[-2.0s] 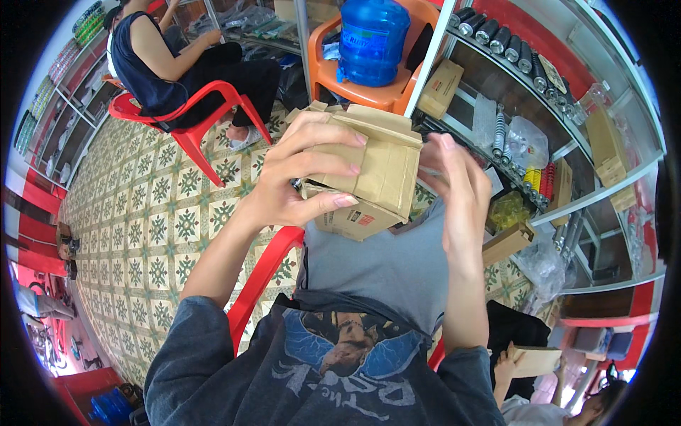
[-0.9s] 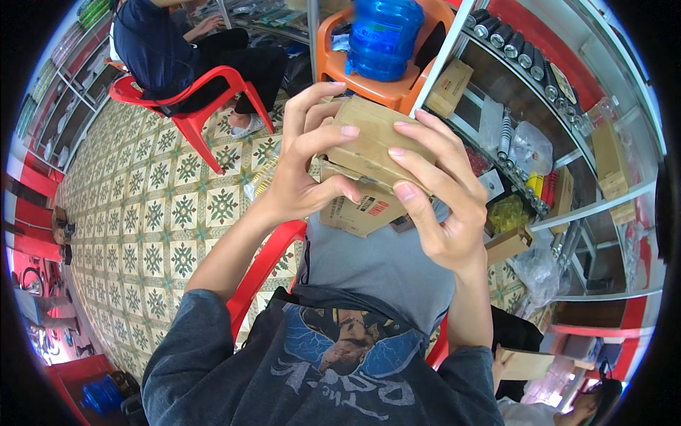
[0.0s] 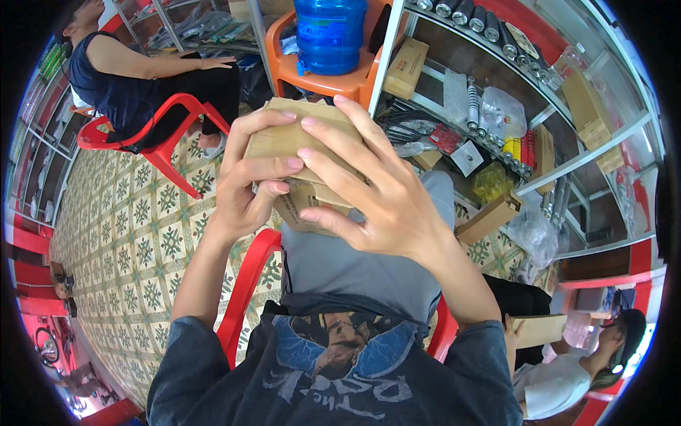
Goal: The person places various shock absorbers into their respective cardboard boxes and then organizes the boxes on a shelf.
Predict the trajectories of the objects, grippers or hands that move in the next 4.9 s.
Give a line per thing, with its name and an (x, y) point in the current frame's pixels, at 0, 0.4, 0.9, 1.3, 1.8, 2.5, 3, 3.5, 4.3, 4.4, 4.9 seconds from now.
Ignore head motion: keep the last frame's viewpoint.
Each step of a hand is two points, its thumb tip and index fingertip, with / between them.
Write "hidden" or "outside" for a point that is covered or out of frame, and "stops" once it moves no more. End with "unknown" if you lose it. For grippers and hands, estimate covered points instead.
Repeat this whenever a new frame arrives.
Yamaha cardboard box: (309, 165) (319, 163) (334, 156) (364, 157) (393, 165) (424, 112) (432, 95) (430, 84) (439, 90) stops
left hand: (291, 188)/(296, 160) (304, 169)/(301, 135) (318, 242)/(313, 199) (321, 237)/(309, 201) (372, 201)/(359, 195) (420, 118)/(420, 128) (427, 103)/(427, 110) (361, 101)/(364, 108) (250, 202)/(255, 205) (255, 208)/(259, 211) (280, 191)/(271, 188)
right hand: (317, 198)/(309, 159) (336, 162)/(328, 149) (370, 138)/(369, 118) (411, 112)/(406, 102) (437, 125)/(427, 130) (440, 83)/(447, 84) (433, 134)/(445, 116) (434, 113)/(444, 98) (413, 152)/(416, 142) (414, 159)/(415, 149) (442, 188)/(445, 182)

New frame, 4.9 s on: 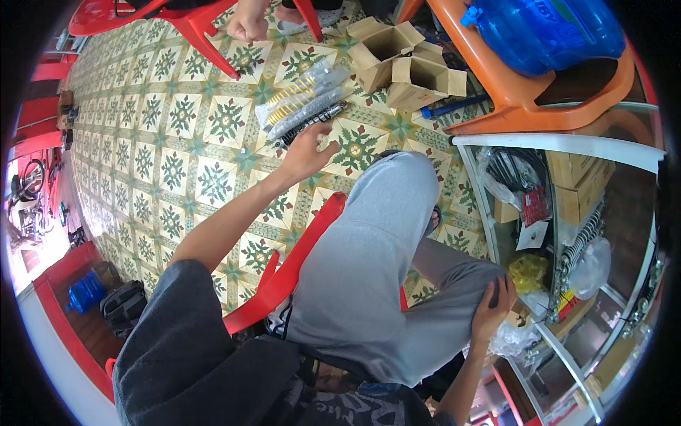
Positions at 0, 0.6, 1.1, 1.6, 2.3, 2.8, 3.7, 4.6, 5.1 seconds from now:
Yamaha cardboard box: (422, 85) (425, 84) (510, 184) (496, 234) (507, 253) (505, 251) (497, 247) (557, 382) outside
pair of black shock absorbers, one bubble-wrapped: (311, 119) (311, 119) (311, 119) (311, 119) (308, 122) (314, 130) (313, 167) (110, 153) hidden
left hand: (336, 145)/(327, 129) (401, 103)/(408, 93) (477, 181)/(485, 176) (344, 130)/(338, 107) (310, 140)/(297, 116) (325, 148)/(300, 129) (318, 181)/(313, 180) (176, 254)/(145, 200) unknown
right hand: (492, 285)/(499, 280) (489, 282)/(496, 277) (506, 240)/(527, 226) (506, 267)/(512, 270) (515, 296)/(518, 303) (514, 297)/(516, 302) (510, 289)/(514, 294) (517, 410)/(531, 418) outside

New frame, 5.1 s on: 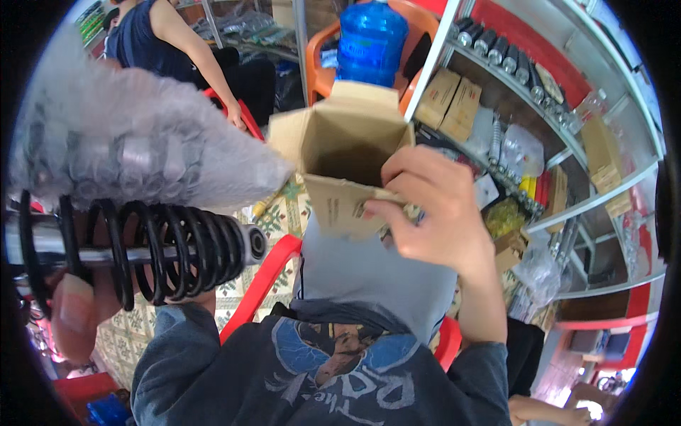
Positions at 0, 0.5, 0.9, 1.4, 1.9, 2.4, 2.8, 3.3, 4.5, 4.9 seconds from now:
Yamaha cardboard box: (346, 160) (352, 201) (369, 202) (361, 207) (392, 228) (368, 228) (367, 231) (374, 219) (362, 173) (341, 162)
pair of black shock absorbers, one bubble-wrapped: (133, 197) (270, 78) (334, 92) (310, 83) (444, 93) (402, 130) (393, 144) (396, 188) (357, 171) (312, 167)
left hand: (225, 156)/(205, 113) (216, 95)/(241, 53) (350, 78)/(366, 56) (399, 89)/(360, 54) (441, 167)/(359, 82) (385, 197)/(372, 123) (373, 205)/(368, 127) (368, 197)/(364, 174) (355, 203)/(342, 119) (297, 198)/(271, 160)
right hand: (390, 203)/(406, 200) (372, 225)/(384, 220) (391, 218)/(401, 208) (368, 231)/(375, 217) (413, 126)/(438, 92) (387, 195)/(410, 152) (388, 209)/(401, 162) (404, 209)/(406, 188) (392, 203)/(415, 163) (362, 205)/(381, 167)

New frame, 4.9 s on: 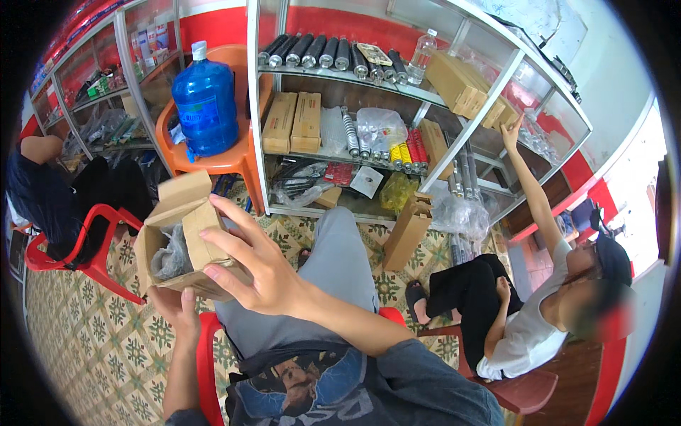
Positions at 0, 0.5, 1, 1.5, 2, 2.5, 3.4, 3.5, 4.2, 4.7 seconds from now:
Yamaha cardboard box: (189, 240) (205, 240) (206, 238) (192, 244) (201, 247) (211, 242) (255, 217) (258, 222) (284, 179) (279, 136)
left hand: (181, 286)/(150, 264) (202, 267)/(178, 244) (203, 263)/(179, 241) (191, 253)/(137, 215) (188, 253)/(170, 221) (209, 258)/(199, 235) (245, 299)/(229, 276) (244, 302)/(233, 281) (268, 202)/(271, 212) (267, 146)/(271, 149)
right hand: (210, 270)/(203, 233) (226, 236)/(224, 209) (229, 171)/(226, 148) (198, 242)/(190, 221) (214, 225)/(199, 212) (227, 240)/(205, 225) (275, 165)/(276, 155) (281, 162)/(281, 157) (302, 119)/(304, 121) (292, 123)/(300, 115)

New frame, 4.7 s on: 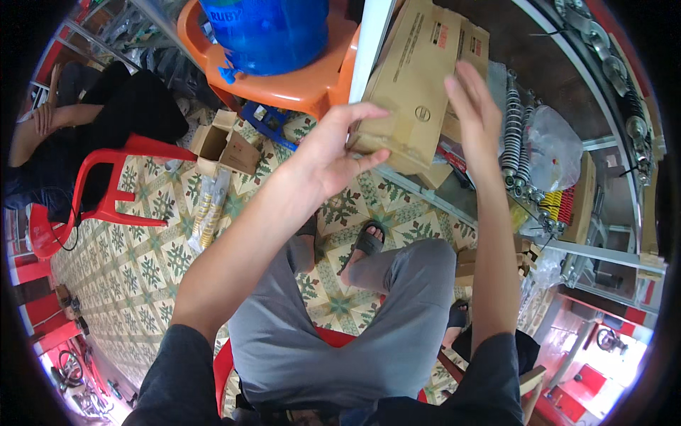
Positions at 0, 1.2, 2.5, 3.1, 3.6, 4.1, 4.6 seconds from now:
Yamaha cardboard box: (410, 87) (416, 75) stops
pair of yellow shock absorbers in plastic bags: (209, 211) (209, 211) (226, 207) (244, 234) (235, 247) (294, 313) (372, 298)
left hand: (383, 110)/(387, 112) (210, 234)/(218, 231) (228, 229)/(207, 213) (249, 246)/(240, 243) (224, 289)/(233, 258) (264, 357)/(309, 335) (239, 170)/(218, 144)
right hand: (448, 82)/(462, 65) (447, 178)/(461, 155) (510, 249)/(513, 242) (504, 245)/(507, 241) (384, 243)/(409, 207) (298, 301)/(269, 261) (426, 304)/(415, 259)

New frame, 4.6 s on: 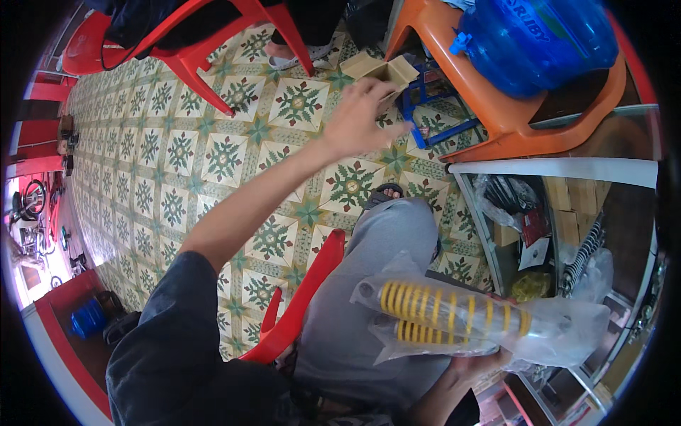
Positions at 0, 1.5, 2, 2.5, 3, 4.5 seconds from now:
Yamaha cardboard box: (381, 75) outside outside outside outside outside
pair of yellow shock absorbers in plastic bags: (468, 319) outside hidden hidden hidden outside
left hand: (409, 132)/(397, 89) outside outside outside outside outside

